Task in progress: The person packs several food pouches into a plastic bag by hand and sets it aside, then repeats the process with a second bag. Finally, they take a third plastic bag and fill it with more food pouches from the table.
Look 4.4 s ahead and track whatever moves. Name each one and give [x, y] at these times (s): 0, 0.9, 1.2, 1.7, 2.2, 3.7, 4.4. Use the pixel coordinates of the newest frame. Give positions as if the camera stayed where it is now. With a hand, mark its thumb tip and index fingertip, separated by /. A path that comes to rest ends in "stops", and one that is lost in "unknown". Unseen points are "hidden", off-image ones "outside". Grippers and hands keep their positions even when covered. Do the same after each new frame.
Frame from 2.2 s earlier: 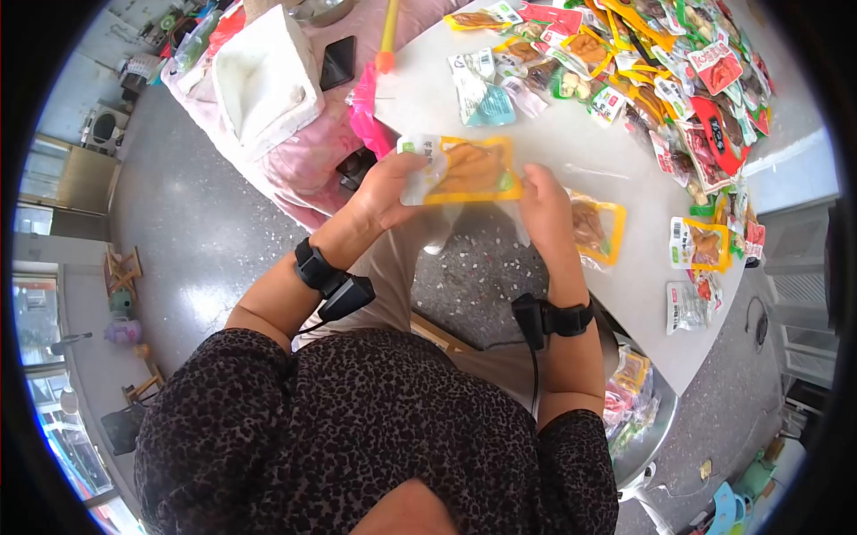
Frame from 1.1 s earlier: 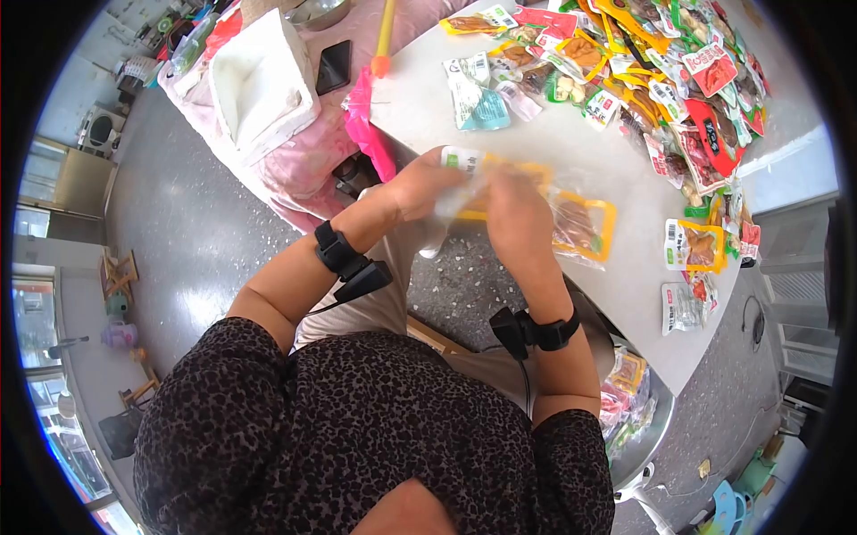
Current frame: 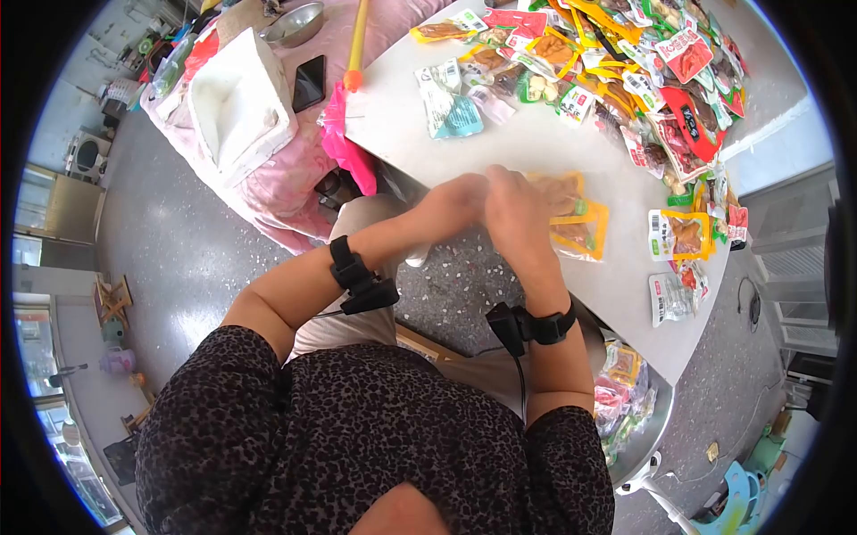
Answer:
yellow food pouch with white top: [552, 195] [566, 195] [570, 187] [561, 195] [559, 191] [543, 187] [545, 190]
yellow food pouch with white top: [577, 233] [587, 232] [595, 223] [590, 228] [594, 223] [566, 224] [554, 223]
clear plastic bag: [560, 214] [561, 212] [541, 217] [547, 214] [546, 212] [535, 205] [537, 207]
left hand: [488, 209]/[488, 188] [489, 209]/[486, 179] [506, 207]/[510, 161] [493, 191]/[507, 162] [505, 210]/[514, 188] [511, 208]/[502, 206] [504, 220]/[501, 214]
right hand: [496, 191]/[494, 177] [508, 194]/[506, 174] [526, 195]/[522, 185] [503, 213]/[498, 208] [508, 215]/[506, 212] [561, 213]/[572, 188] [567, 199]/[581, 177]

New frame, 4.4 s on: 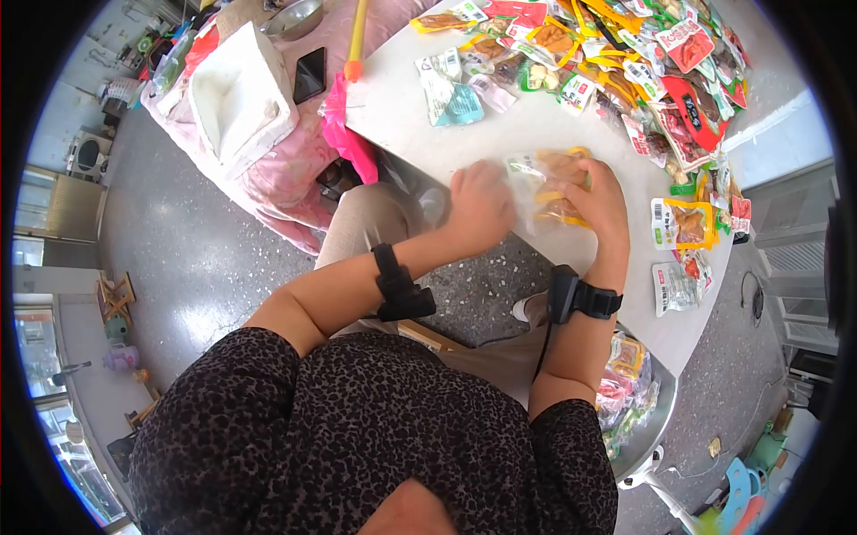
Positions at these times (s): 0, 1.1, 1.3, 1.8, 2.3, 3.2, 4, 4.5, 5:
yellow food pouch with white top: [546, 177] [554, 179] [557, 177] [559, 174] [562, 179] [565, 178] stops
yellow food pouch with white top: [556, 210] [564, 215] [562, 214] [561, 215] [564, 218] [572, 218] [588, 217] stops
clear plastic bag: [538, 194] [548, 201] [550, 197] [549, 196] [553, 199] [556, 199] stops
left hand: [506, 206]/[503, 200] [511, 236]/[518, 229] [496, 215]/[502, 209] [500, 220]/[506, 216] [499, 235]/[509, 229] [496, 243]/[522, 227] [510, 271]/[529, 254] [517, 247]/[529, 228] [523, 255]/[533, 240]
right hand: [569, 186]/[583, 164] [590, 171]/[598, 164] [593, 175]/[599, 173] [606, 173]/[606, 168] [613, 175]/[613, 169] [621, 175]/[624, 177] [541, 255]/[548, 251] [540, 255]/[545, 251] [540, 249]/[542, 245]

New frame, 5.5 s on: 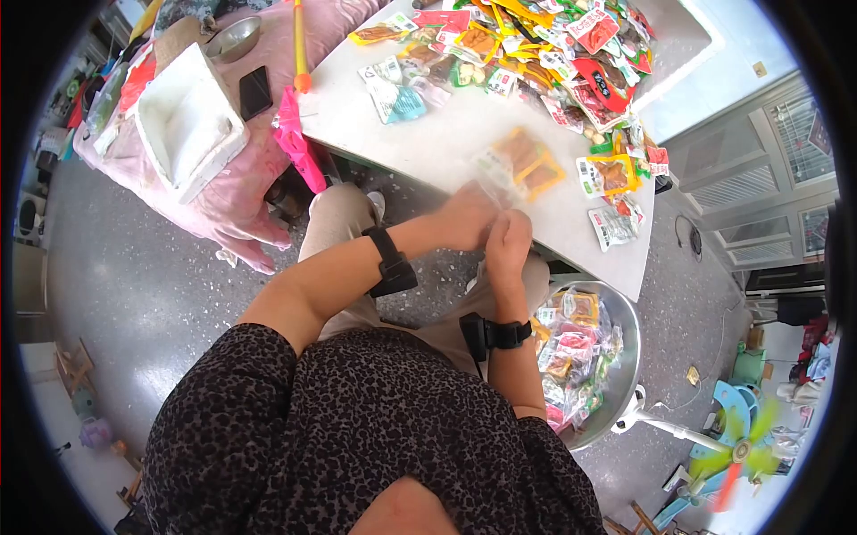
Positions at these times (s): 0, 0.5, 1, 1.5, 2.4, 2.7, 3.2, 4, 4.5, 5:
clear plastic bag: [512, 169] [495, 166] [492, 151] [494, 146] [500, 171] stops
yellow food pouch with white top: [382, 31] [382, 31] [381, 30] [389, 26] [409, 173] [399, 209] [374, 192] [419, 164] [422, 163] [437, 172]
left hand: [493, 229]/[503, 213] [431, 181]/[442, 166] [361, 55]/[359, 39] [366, 36]/[364, 33] [401, 213]/[414, 205] [340, 198]/[372, 190] [344, 191]/[356, 181] [399, 158]/[403, 146] [403, 160]/[406, 149] [425, 167]/[431, 157]
right hand: [501, 218]/[503, 215] [461, 210]/[465, 202] [453, 195]/[459, 185] [453, 190]/[458, 182] [433, 206]/[427, 195] [433, 224]/[426, 215] [447, 171]/[468, 157] [471, 175]/[477, 175] [475, 180]/[475, 172] [467, 181]/[467, 168]

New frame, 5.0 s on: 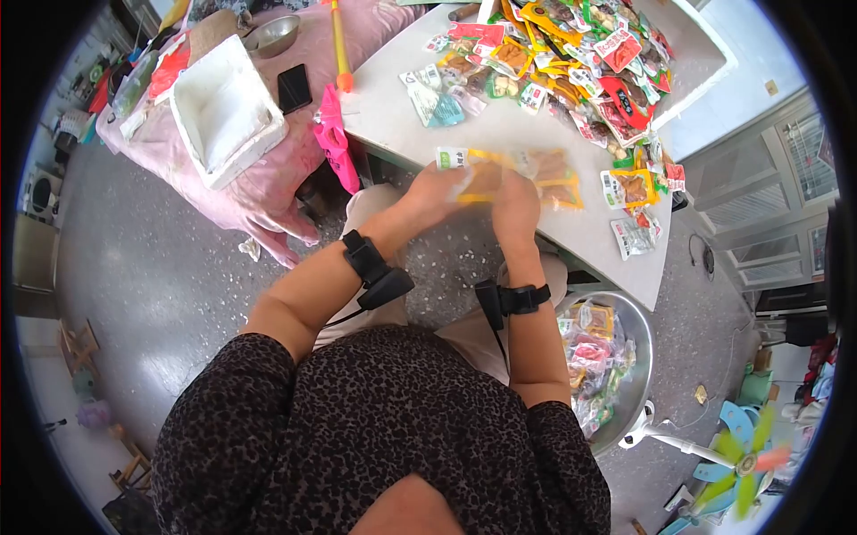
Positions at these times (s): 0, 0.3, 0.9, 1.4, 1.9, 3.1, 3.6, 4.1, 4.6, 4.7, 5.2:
clear plastic bag: [540, 181] [542, 180] [547, 179] [537, 177] [510, 213] [592, 324] [581, 380] [581, 384] hidden hidden hidden
yellow food pouch with white top: [475, 175] [501, 172] [542, 175] [548, 174] [493, 223] [575, 318] [573, 381] [577, 381] hidden hidden hidden
left hand: [468, 169]/[472, 160] [492, 170]/[499, 162] [504, 174]/[511, 171] [481, 175]/[484, 156] [498, 174]/[514, 155] [383, 213]/[386, 209] [370, 214]/[373, 205] [374, 213]/[376, 205] [366, 212]/[368, 206] [362, 211]/[365, 203] [242, 122]/[233, 113]
right hand: [505, 184]/[505, 172] [504, 181]/[504, 168] [505, 184]/[506, 172] [525, 185]/[527, 174] [562, 187]/[562, 171] [627, 340]/[626, 340] [587, 391]/[587, 394] [585, 401]/[584, 403] [569, 303]/[572, 298] [558, 280]/[562, 273] [513, 259]/[519, 250]

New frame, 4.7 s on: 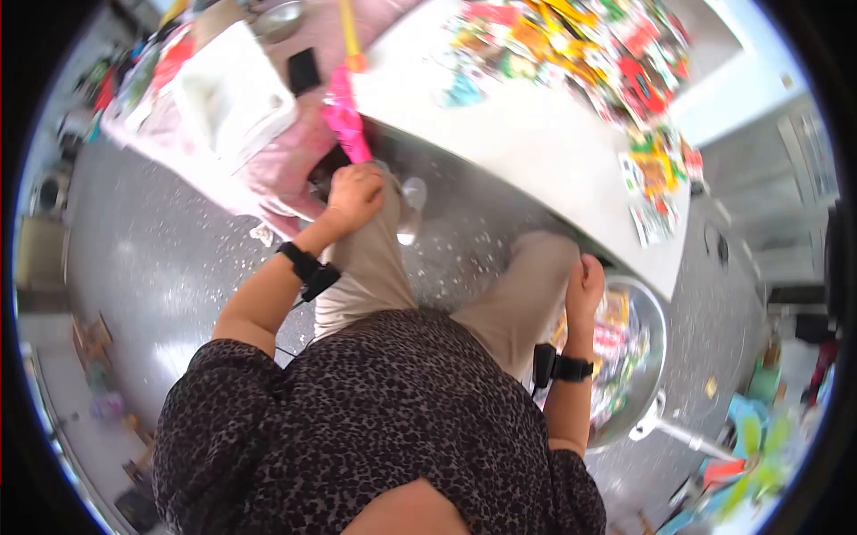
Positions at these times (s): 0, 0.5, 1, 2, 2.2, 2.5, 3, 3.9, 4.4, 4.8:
clear plastic bag: hidden hidden [226, 101] [446, 207] [444, 205] [454, 222] [456, 228] [461, 240] [463, 245] [480, 245]
left hand: [376, 193]/[379, 184] [251, 107]/[241, 97] [238, 113]/[237, 118] [460, 183]/[453, 193] [464, 188]/[455, 194] [474, 196]/[474, 194] [482, 218]/[476, 218] [472, 217]/[479, 223] [487, 211]/[491, 220] [485, 208]/[490, 214]
right hand: [577, 265]/[581, 258] [532, 242]/[538, 233] [531, 240]/[536, 232] [470, 199]/[462, 201] [474, 199]/[467, 204] [490, 194]/[481, 199] [495, 200]/[485, 206] [498, 202]/[492, 213] [512, 195]/[502, 208] [501, 209]/[498, 213]

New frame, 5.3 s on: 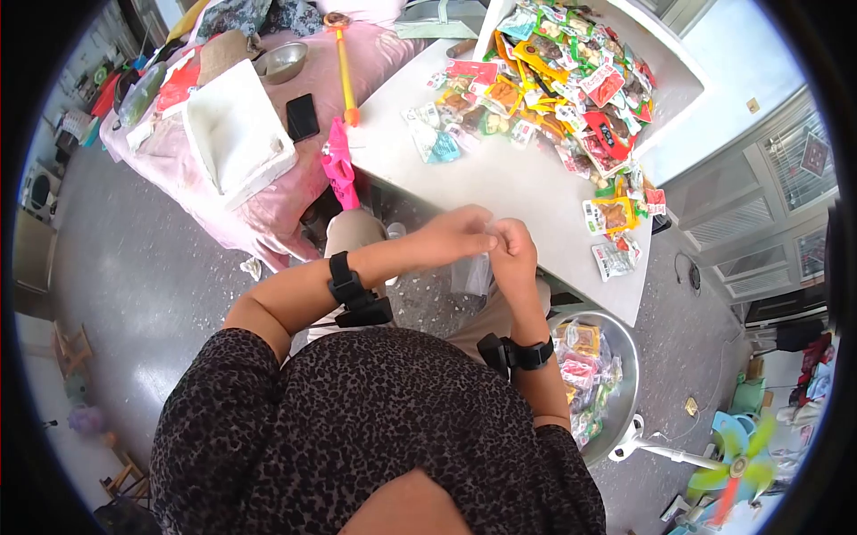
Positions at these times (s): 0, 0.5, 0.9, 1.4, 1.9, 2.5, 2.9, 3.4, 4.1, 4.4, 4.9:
clear plastic bag: [469, 267] [506, 225] [543, 214] [522, 186] [516, 179] [523, 183] [509, 185] [501, 179] [491, 192] [487, 191] [531, 169]
small yellow and white food pouch: [502, 95] [502, 95] [502, 95] [502, 95] [506, 96] [505, 111] [505, 157] [488, 180] [473, 186] [475, 188] [513, 163]
left hand: [490, 239]/[492, 228] [541, 211]/[549, 205] [546, 205]/[548, 194] [542, 198]/[544, 201] [499, 104]/[495, 89] [509, 93]/[513, 83] [500, 140]/[512, 126] [483, 164]/[494, 153] [474, 162]/[475, 158] [483, 187]/[485, 186] [517, 162]/[507, 170]
right hand: [493, 234]/[494, 230] [540, 219]/[547, 199] [564, 205]/[565, 200] [547, 171]/[546, 168] [549, 166]/[549, 164] [551, 166]/[551, 165] [528, 168]/[528, 165] [515, 167]/[515, 164] [500, 176]/[499, 171] [496, 174]/[497, 167] [552, 167]/[556, 161]

